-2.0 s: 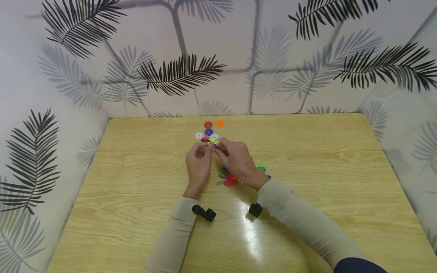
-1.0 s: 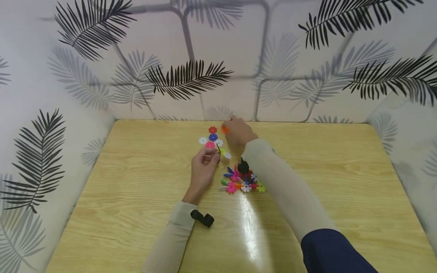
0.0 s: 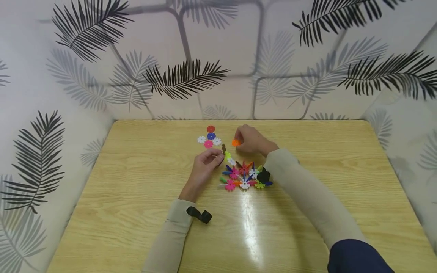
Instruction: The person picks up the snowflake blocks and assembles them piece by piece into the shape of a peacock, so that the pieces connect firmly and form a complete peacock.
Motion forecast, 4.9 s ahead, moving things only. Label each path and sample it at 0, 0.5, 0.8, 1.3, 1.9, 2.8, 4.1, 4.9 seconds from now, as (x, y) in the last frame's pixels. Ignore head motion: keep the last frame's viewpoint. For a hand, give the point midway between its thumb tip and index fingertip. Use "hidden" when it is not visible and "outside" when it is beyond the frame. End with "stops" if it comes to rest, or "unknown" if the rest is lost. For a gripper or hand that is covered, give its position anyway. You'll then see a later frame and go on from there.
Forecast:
small brown, yellow, white and purple block assembly: (228, 155) (229, 156) (226, 156) (226, 157) (227, 159) (227, 155) (271, 159) (282, 175)
orange snowflake block: (236, 143) (234, 144) (231, 141) (230, 145) (229, 149) (228, 144) (263, 150) (276, 166)
left hand: (224, 154) (225, 154) (223, 153) (223, 154) (224, 156) (224, 152) (244, 162) (245, 163)
right hand: (237, 143) (234, 141) (232, 137) (231, 141) (230, 146) (231, 140) (270, 151) (282, 166)

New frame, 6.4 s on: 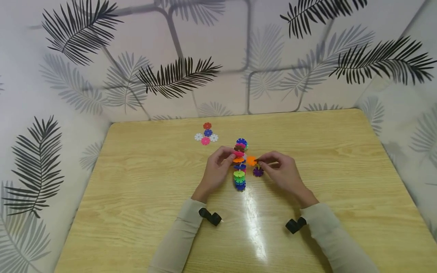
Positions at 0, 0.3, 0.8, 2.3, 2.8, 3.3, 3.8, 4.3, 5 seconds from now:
small brown, yellow, white and purple block assembly: (258, 168) (257, 167) (257, 168) (256, 170) (256, 171) (258, 171) (256, 172) (253, 173) (258, 180)
left hand: (235, 152) (235, 152) (234, 152) (233, 159) (236, 161) (237, 163) (236, 162) (234, 161) (237, 165)
right hand: (257, 160) (256, 160) (256, 160) (254, 163) (254, 164) (254, 165) (253, 165) (255, 163) (260, 145)

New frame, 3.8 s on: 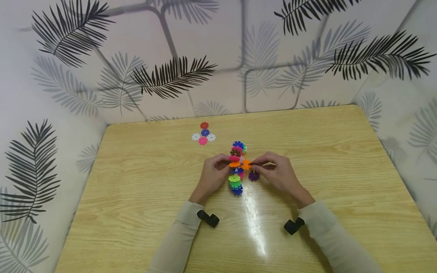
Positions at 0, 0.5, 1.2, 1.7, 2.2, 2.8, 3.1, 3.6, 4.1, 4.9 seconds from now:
small brown, yellow, white and purple block assembly: (254, 171) (251, 172) (256, 179) (248, 181) (242, 170) (244, 179) (240, 170) stops
left hand: (233, 161) (231, 160) (235, 164) (230, 156) (226, 154) (228, 150) (225, 149) (207, 141) stops
right hand: (251, 164) (252, 162) (258, 144) (257, 151) (263, 155) (263, 162) (264, 161) (263, 146) (227, 128) (215, 139)

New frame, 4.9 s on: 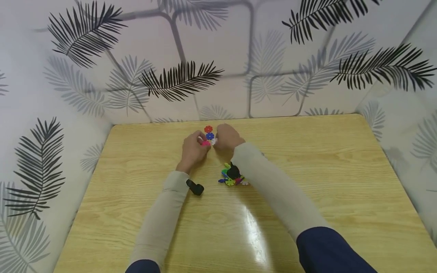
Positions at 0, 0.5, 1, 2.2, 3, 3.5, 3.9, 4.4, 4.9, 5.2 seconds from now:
white snowflake block: (214, 141) (217, 139) (211, 143) hidden (198, 140) (200, 141) (199, 142) stops
blue snowflake block: (210, 136) (210, 136) (210, 136) (215, 145) (212, 142) (212, 145) (211, 145) (211, 146) (210, 146) (208, 143)
red snowflake block: (208, 129) (208, 129) (208, 129) (208, 129) (208, 129) (208, 129) (208, 129) (209, 130) (217, 141) (214, 137)
right hand: (219, 142) (218, 140) (215, 145) (217, 145) (216, 145) (215, 147) (215, 139) (212, 133) (219, 143) (216, 139)

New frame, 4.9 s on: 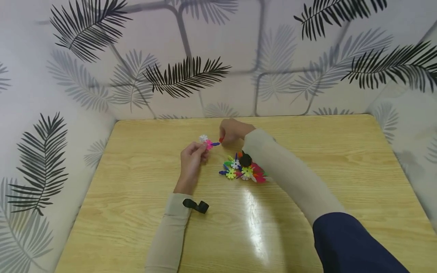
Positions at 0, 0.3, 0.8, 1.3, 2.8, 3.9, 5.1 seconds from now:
pink snowflake block: (208, 145) (206, 143) (210, 140) (209, 141) (198, 140) (202, 145) (213, 156)
white snowflake block: (203, 140) (201, 138) (203, 137) (202, 139) (191, 139) (198, 138) (211, 150)
blue snowflake block: (215, 144) (212, 141) (215, 138) (214, 139) (204, 140) (208, 149) (216, 162)
red snowflake block: (221, 140) (219, 135) (213, 145) hidden (199, 148) hidden hidden
white snowflake block: (203, 138) (203, 138) (203, 138) (203, 138) (203, 138) (207, 132) (217, 146)
left hand: (209, 145) (207, 143) (209, 142) (209, 143) (200, 142) (202, 143) (214, 152)
right hand: (224, 141) (221, 137) (217, 147) (215, 149) (212, 133) (209, 129) (218, 142)

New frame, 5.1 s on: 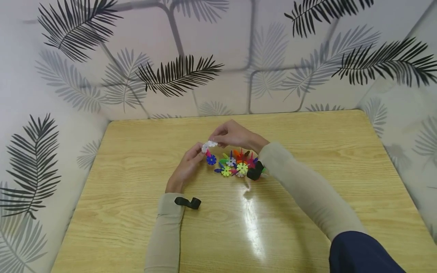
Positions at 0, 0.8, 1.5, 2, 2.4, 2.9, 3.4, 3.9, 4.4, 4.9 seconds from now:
small brown, yellow, white and purple block assembly: (242, 168) (242, 168) (242, 168) (243, 168) (242, 175) (245, 179) (251, 180) stops
pink snowflake block: (208, 154) (205, 150) (208, 152) (209, 152) (207, 151) (207, 152) (209, 153) (222, 162) (227, 165) (227, 165)
white snowflake block: (206, 148) (201, 145) (205, 146) (207, 146) (205, 145) (205, 146) (206, 146) (220, 157) (227, 160) (227, 160)
blue snowflake block: (212, 160) (209, 155) (212, 157) (212, 159) (210, 157) (210, 157) (212, 158) (224, 167) (229, 168) hidden
white snowflake block: (212, 144) (205, 139) (209, 142) (210, 143) (208, 141) (207, 142) (209, 143) (225, 152) (233, 157) (232, 157)
left hand: (209, 150) (204, 146) (207, 148) (208, 148) (206, 148) (206, 147) (208, 148) (220, 155) (227, 158) (226, 158)
right hand: (213, 140) (216, 134) (233, 144) (239, 149) (239, 148) (239, 146) (239, 151) (241, 157) (243, 159) (246, 166)

